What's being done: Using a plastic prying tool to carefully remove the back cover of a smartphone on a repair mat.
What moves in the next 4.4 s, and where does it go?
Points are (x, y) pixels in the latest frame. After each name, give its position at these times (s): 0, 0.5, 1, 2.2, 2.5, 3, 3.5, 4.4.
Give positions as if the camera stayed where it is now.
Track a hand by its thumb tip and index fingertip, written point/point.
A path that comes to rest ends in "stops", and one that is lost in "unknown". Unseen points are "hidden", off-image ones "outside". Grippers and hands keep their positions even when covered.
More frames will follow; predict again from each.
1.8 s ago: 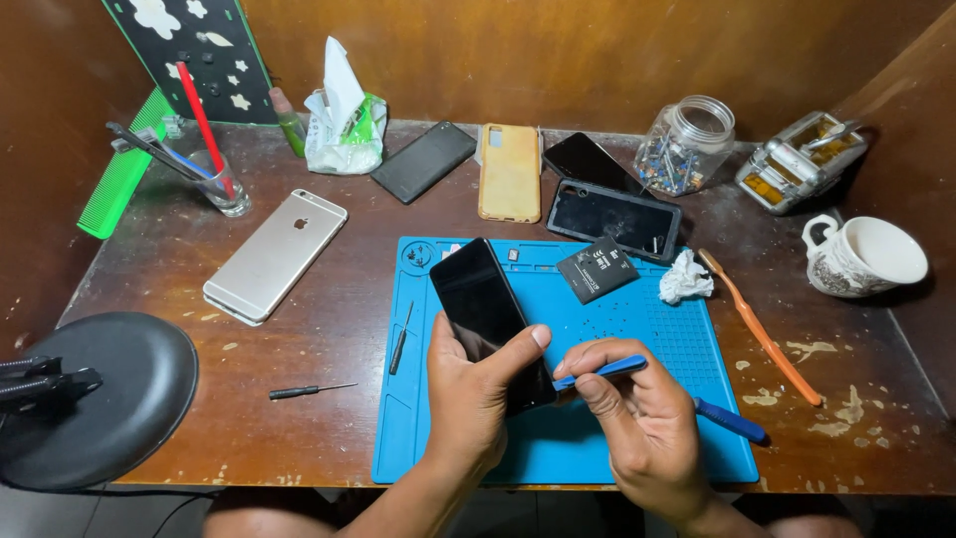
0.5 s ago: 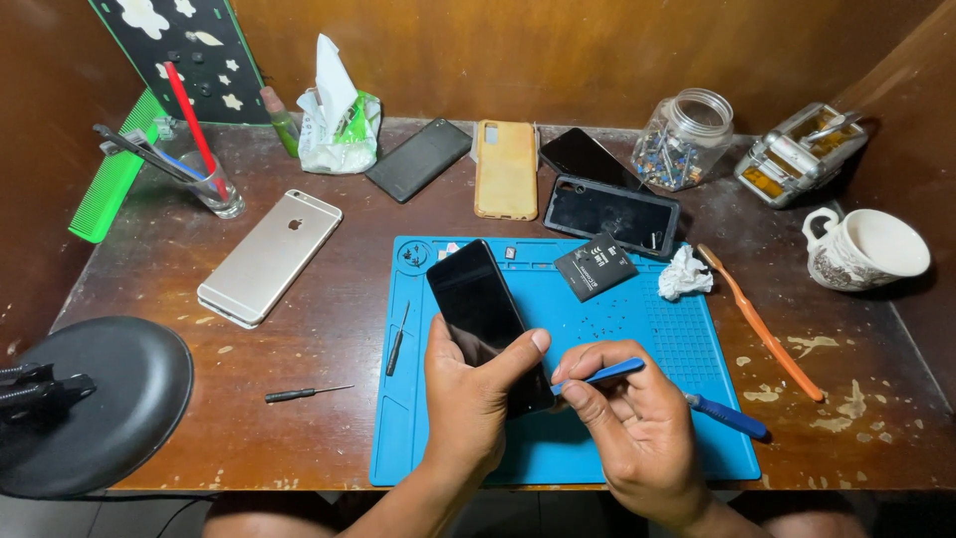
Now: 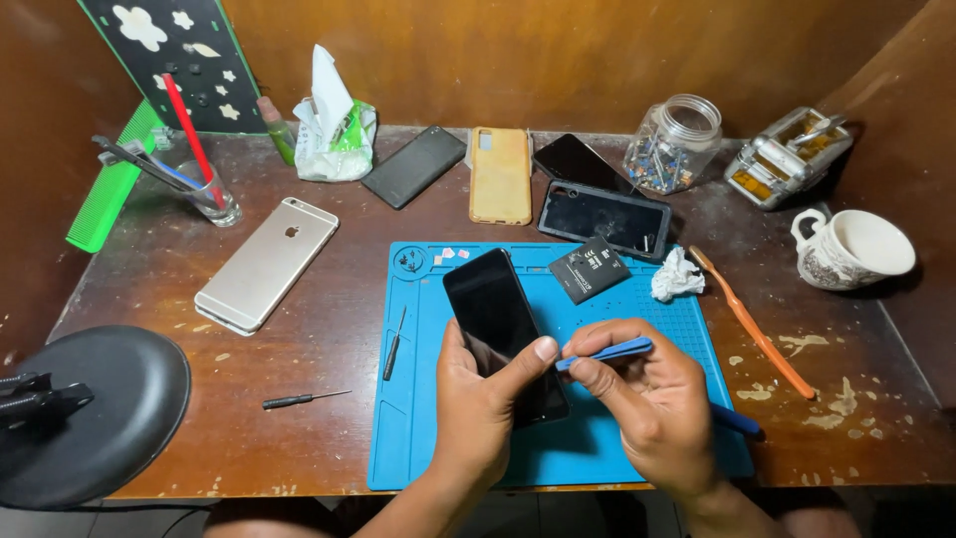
black smartphone: (503, 333) (516, 345) (536, 367) (535, 374) (534, 373) (519, 360) (505, 345) (483, 332)
blue plastic prying tool: (606, 353) (610, 345) (629, 321) (614, 307) (610, 314) (596, 324) (589, 332) (597, 358)
left hand: (553, 340)/(512, 315) (558, 346)/(523, 339) (582, 370)/(558, 336) (575, 354)/(553, 316) (545, 335)/(546, 324) (529, 316)/(523, 321) (510, 302)/(509, 309) (476, 287)/(474, 304)
right hand: (579, 361)/(579, 353) (580, 351)/(583, 344) (597, 325)/(595, 324) (580, 313)/(589, 306) (574, 317)/(583, 312) (563, 329)/(570, 322) (557, 339)/(563, 334) (560, 363)/(564, 357)

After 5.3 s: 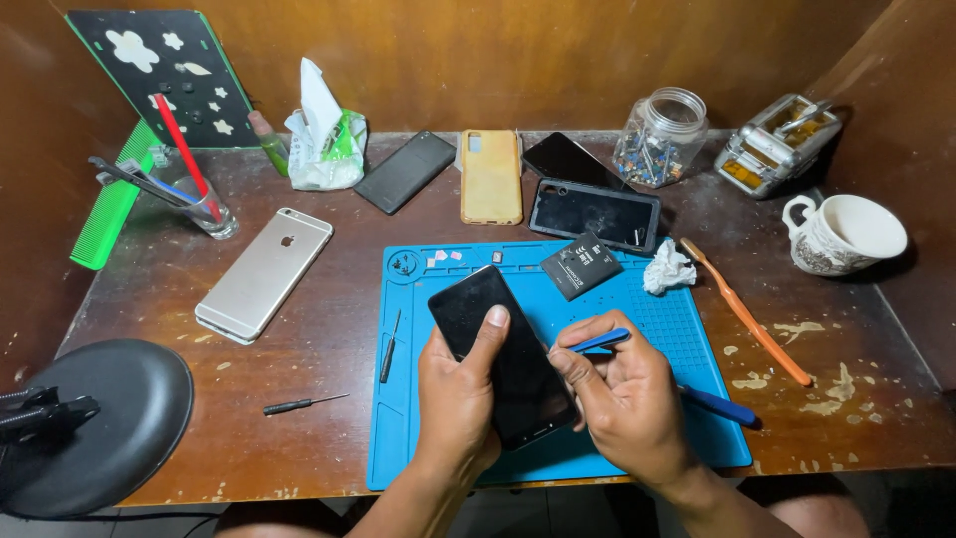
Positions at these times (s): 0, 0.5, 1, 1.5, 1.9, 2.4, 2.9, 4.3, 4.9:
black smartphone: (502, 356) (533, 383) (552, 400) (555, 405) (554, 406) (506, 359) (480, 337) (518, 366) (520, 367)
blue plastic prying tool: (592, 342) (606, 330) (619, 316) (622, 313) (620, 315) (598, 346) (590, 355) (614, 359) (616, 361)
left hand: (501, 309)/(497, 310) (539, 336)/(534, 334) (565, 355)/(558, 345) (572, 359)/(570, 354) (569, 359)/(560, 364) (509, 312)/(503, 328) (474, 291)/(473, 300) (605, 388)/(545, 360) (595, 375)/(539, 362)
right hand: (555, 352)/(567, 345) (569, 337)/(578, 335) (580, 323)/(593, 323) (585, 317)/(591, 320) (584, 318)/(586, 323) (566, 357)/(566, 350) (553, 361)/(555, 362) (596, 366)/(593, 362) (593, 366)/(589, 354)

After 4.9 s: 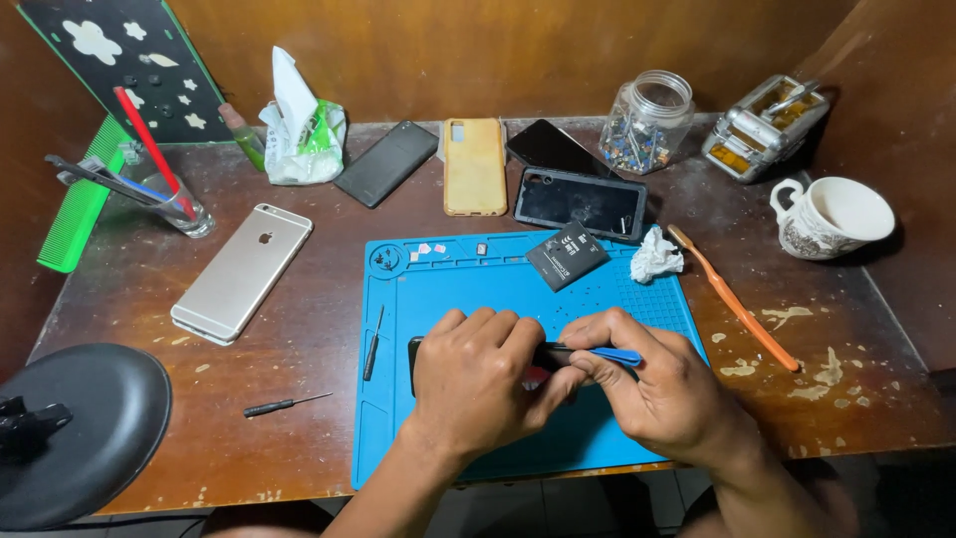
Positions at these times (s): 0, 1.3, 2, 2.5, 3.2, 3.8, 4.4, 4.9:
black smartphone: (505, 363) (495, 358) (497, 357) (493, 356) (493, 352) (500, 345) (505, 334) (517, 320)
blue plastic prying tool: (602, 354) (622, 353) (628, 353) (625, 356) (624, 351) (623, 354) (627, 340) (623, 325)
left hand: (581, 369)/(524, 357) (581, 356)/(525, 346) (578, 344)/(520, 345) (577, 338)/(515, 348) (574, 342)/(513, 338) (566, 337)/(519, 332) (553, 325)/(505, 325) (569, 337)/(507, 309)
right hand: (579, 360)/(575, 348) (581, 345)/(580, 344) (586, 336)/(583, 340) (582, 339)/(579, 337) (579, 335)/(577, 345) (577, 339)/(580, 333) (582, 334)/(577, 324) (576, 320)/(573, 313)

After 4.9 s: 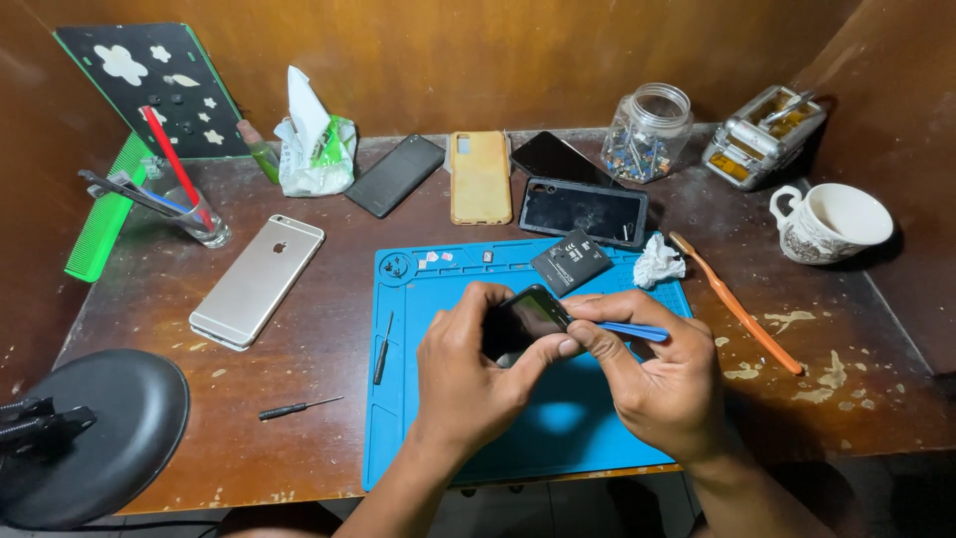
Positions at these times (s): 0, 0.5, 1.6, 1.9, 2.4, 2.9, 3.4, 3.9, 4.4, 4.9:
black smartphone: (520, 326) (518, 317) (517, 319) (511, 327) (495, 327) (472, 319) (473, 313) (465, 312) stops
blue plastic prying tool: (621, 329) (609, 307) (629, 312) (619, 321) (575, 352) (553, 375) (556, 376) (570, 389) (574, 402) (567, 419)
left hand: (571, 341)/(509, 315) (581, 333)/(504, 318) (558, 305)/(524, 312) (552, 300)/(522, 318) (521, 287)/(505, 296) (469, 269)/(466, 293) (467, 270)/(457, 290) (496, 287)/(446, 279) (477, 283)/(451, 303) (465, 278)/(453, 321)
right hand: (576, 325)/(573, 318) (564, 306)/(562, 298) (583, 306)/(581, 304) (571, 311)/(569, 307) (541, 335)/(546, 319) (521, 361)/(527, 346) (526, 363)/(532, 352) (533, 374)/(535, 362) (524, 378)/(533, 366) (512, 392)/(527, 379)

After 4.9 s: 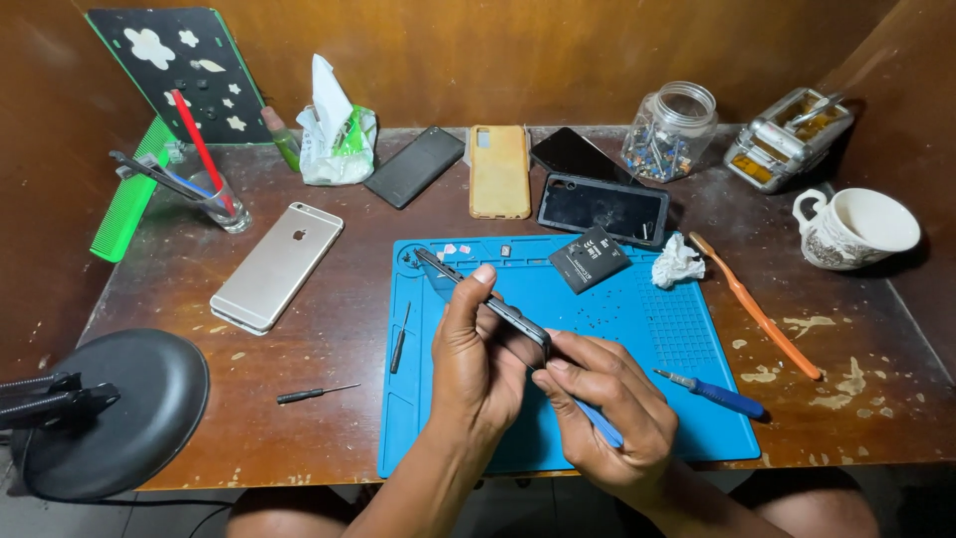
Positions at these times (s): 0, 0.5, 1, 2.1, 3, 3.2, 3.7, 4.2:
black smartphone: (484, 305) (474, 307) (488, 307) (495, 305) (519, 316) stops
blue plastic prying tool: (590, 414) (581, 424) (639, 371) (605, 373) (602, 371) (607, 368) (627, 361) (621, 360)
left hand: (489, 270)/(474, 312) (462, 265)/(468, 292) (512, 280)/(476, 294) (545, 291)/(486, 288) (559, 301)/(518, 287) (561, 297)/(521, 290) (519, 293)/(501, 268) (524, 295)/(511, 271)
right hand: (534, 385)/(551, 372) (533, 388)/(537, 374) (582, 357)/(598, 349) (566, 363)/(552, 351) (556, 352)/(565, 381) (561, 348)/(567, 378) (576, 335)/(579, 368) (570, 336)/(578, 371)

